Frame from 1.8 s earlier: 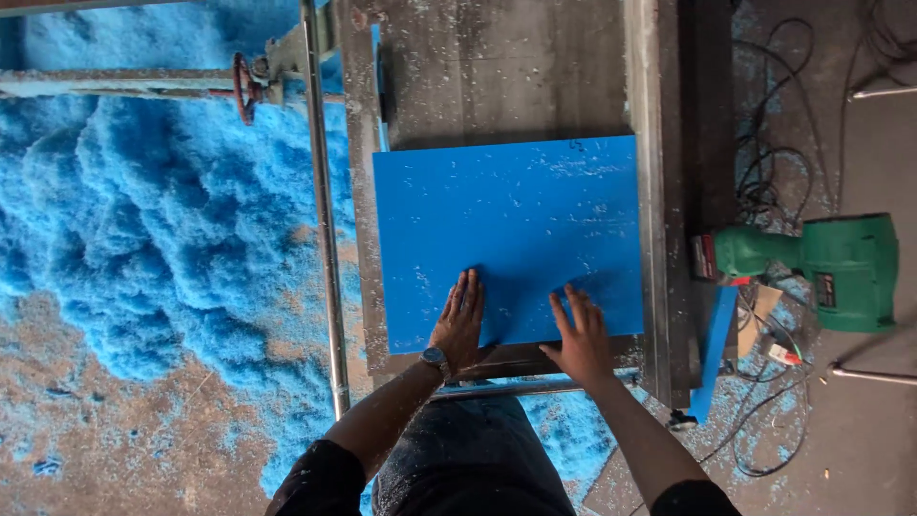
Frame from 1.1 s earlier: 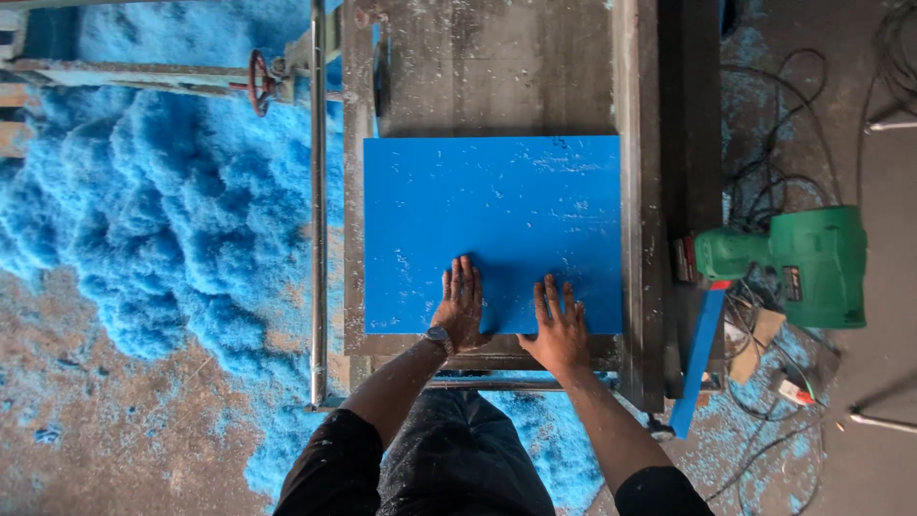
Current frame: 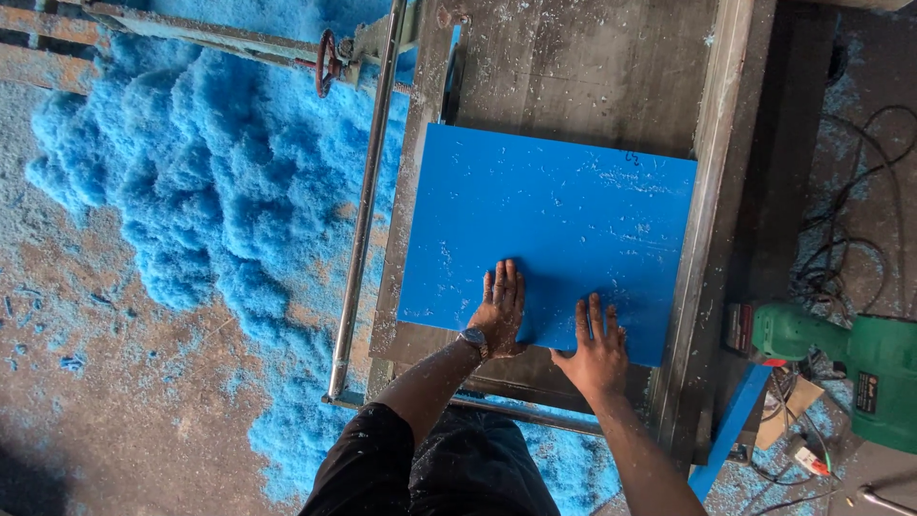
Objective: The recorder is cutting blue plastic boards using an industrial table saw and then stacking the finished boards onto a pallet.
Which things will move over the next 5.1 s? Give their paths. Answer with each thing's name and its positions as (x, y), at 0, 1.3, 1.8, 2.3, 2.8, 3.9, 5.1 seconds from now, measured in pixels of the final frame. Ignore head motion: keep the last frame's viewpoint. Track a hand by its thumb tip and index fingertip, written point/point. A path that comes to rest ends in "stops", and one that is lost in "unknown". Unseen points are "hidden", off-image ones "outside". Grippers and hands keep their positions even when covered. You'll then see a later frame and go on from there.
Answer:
blue plastic board with black marking: (546, 244) (553, 229) (552, 215) (550, 200) (556, 181) (577, 126) (569, 75)
left hand: (516, 313)/(521, 270) (525, 293)/(526, 253) (523, 322)/(515, 244) (525, 306)/(515, 230) (526, 292)/(517, 213) (536, 211)/(538, 166) (545, 217)/(533, 125)
right hand: (556, 346)/(580, 303) (557, 331)/(583, 288) (554, 319)/(578, 272) (556, 304)/(580, 255) (557, 290)/(583, 240) (568, 254)/(595, 203) (568, 213)/(601, 157)

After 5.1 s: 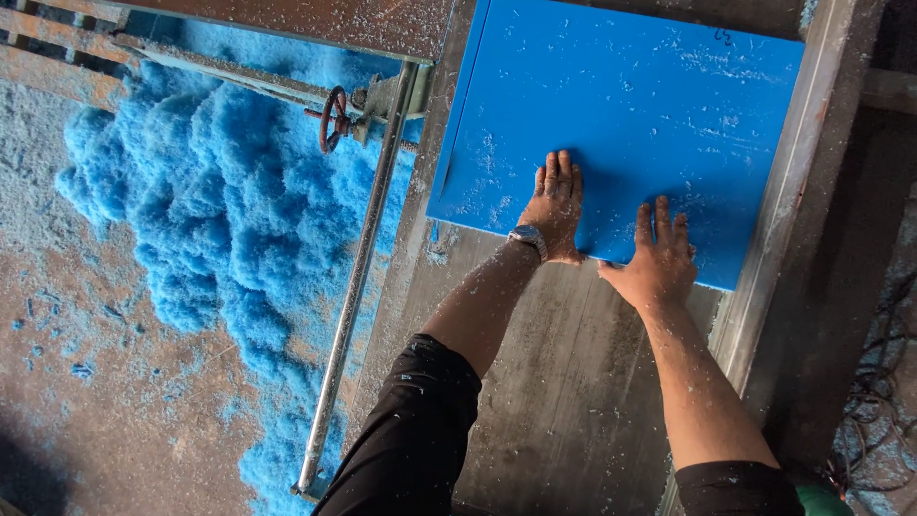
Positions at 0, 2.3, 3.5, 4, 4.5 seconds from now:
blue plastic board with black marking: (616, 136) outside stops
narrow blue plastic offcut strip: (458, 103) (458, 103) (416, 109) outside hidden
left hand: (576, 262)/(573, 164) (231, 366)/(237, 350) (426, 51)/(407, 79) outside outside
right hand: (602, 262)/(646, 206) (311, 406)/(332, 400) unknown

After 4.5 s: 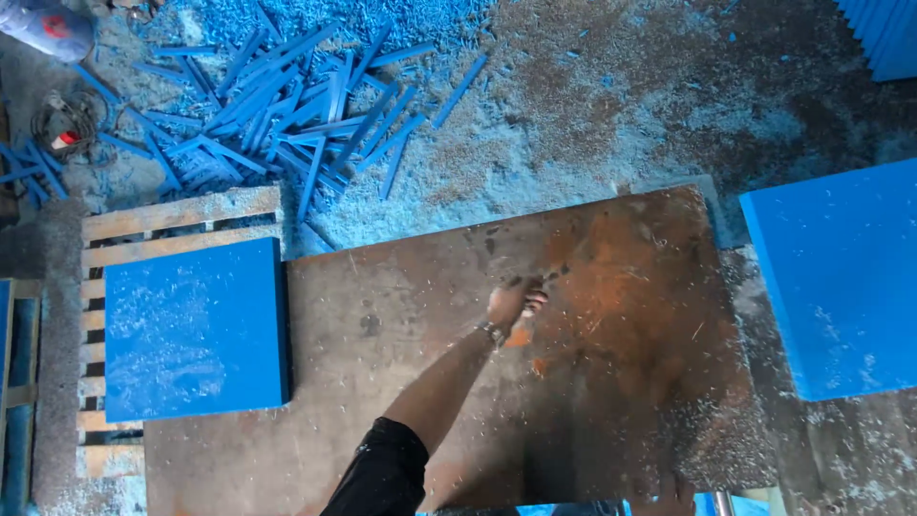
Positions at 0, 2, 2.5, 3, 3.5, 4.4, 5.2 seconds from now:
blue plastic board with black marking: (842, 280) outside outside (230, 460) (207, 377) (244, 289) (236, 277)
left hand: (532, 276)/(543, 287) (310, 483)/(310, 481) outside outside (133, 389)/(160, 380) (181, 310)/(197, 309) (165, 291)/(190, 298)

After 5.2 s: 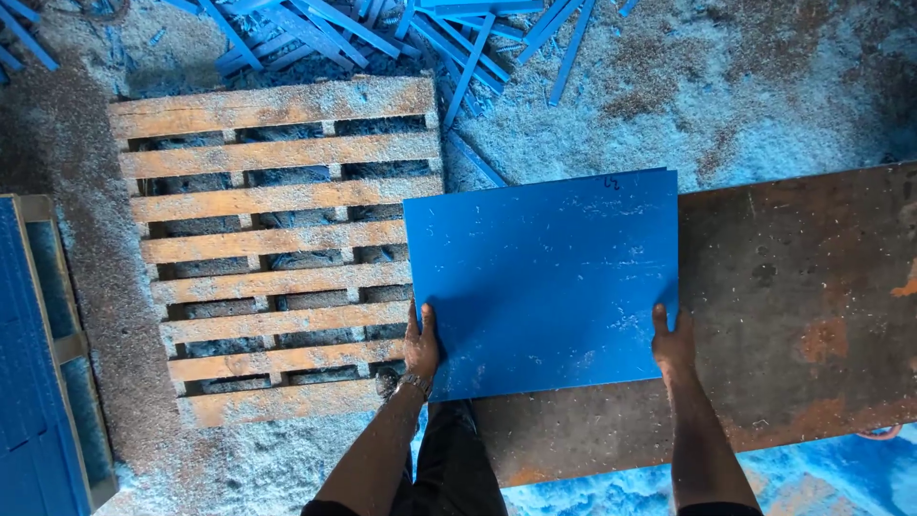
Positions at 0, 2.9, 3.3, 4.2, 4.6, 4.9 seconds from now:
blue plastic board with black marking: (542, 284) outside outside outside outside outside
left hand: (428, 302)/(418, 299) outside outside outside outside outside

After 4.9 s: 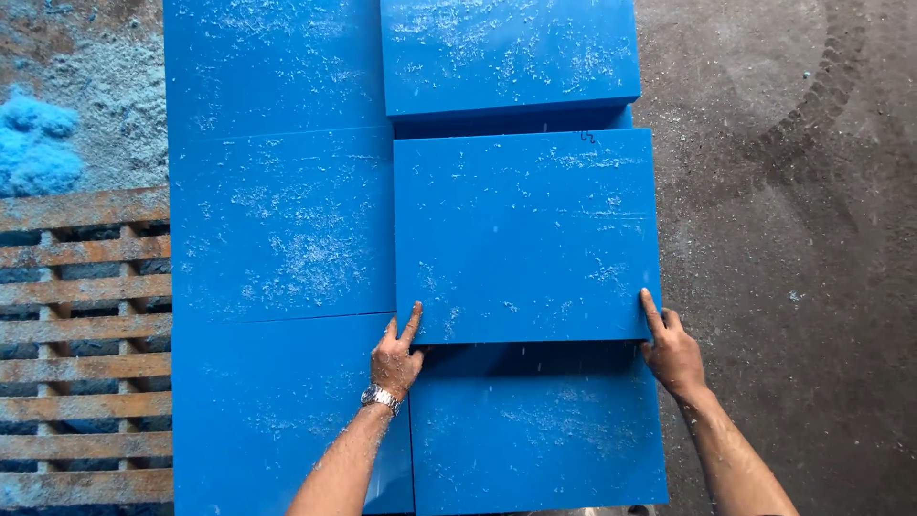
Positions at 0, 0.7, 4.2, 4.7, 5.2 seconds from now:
left hand: (413, 349)/(421, 305) (420, 330)/(430, 286) unknown

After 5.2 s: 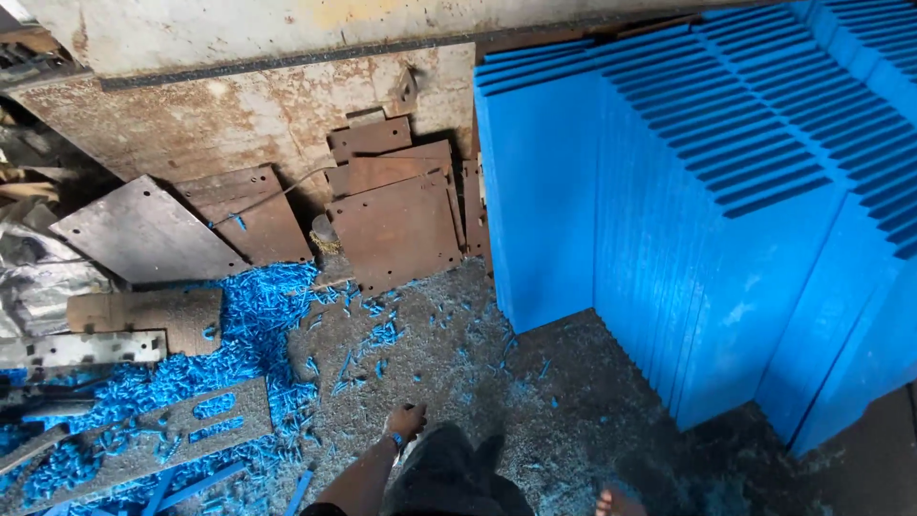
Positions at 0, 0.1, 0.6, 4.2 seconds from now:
long blue plastic board: (542, 201) (542, 201) (542, 201) outside
left hand: (424, 406)/(424, 418) (420, 392)/(422, 402) (443, 279)/(443, 265) outside
right hand: (609, 460)/(610, 474) (609, 421)/(609, 437) (525, 266)/(537, 260) unknown

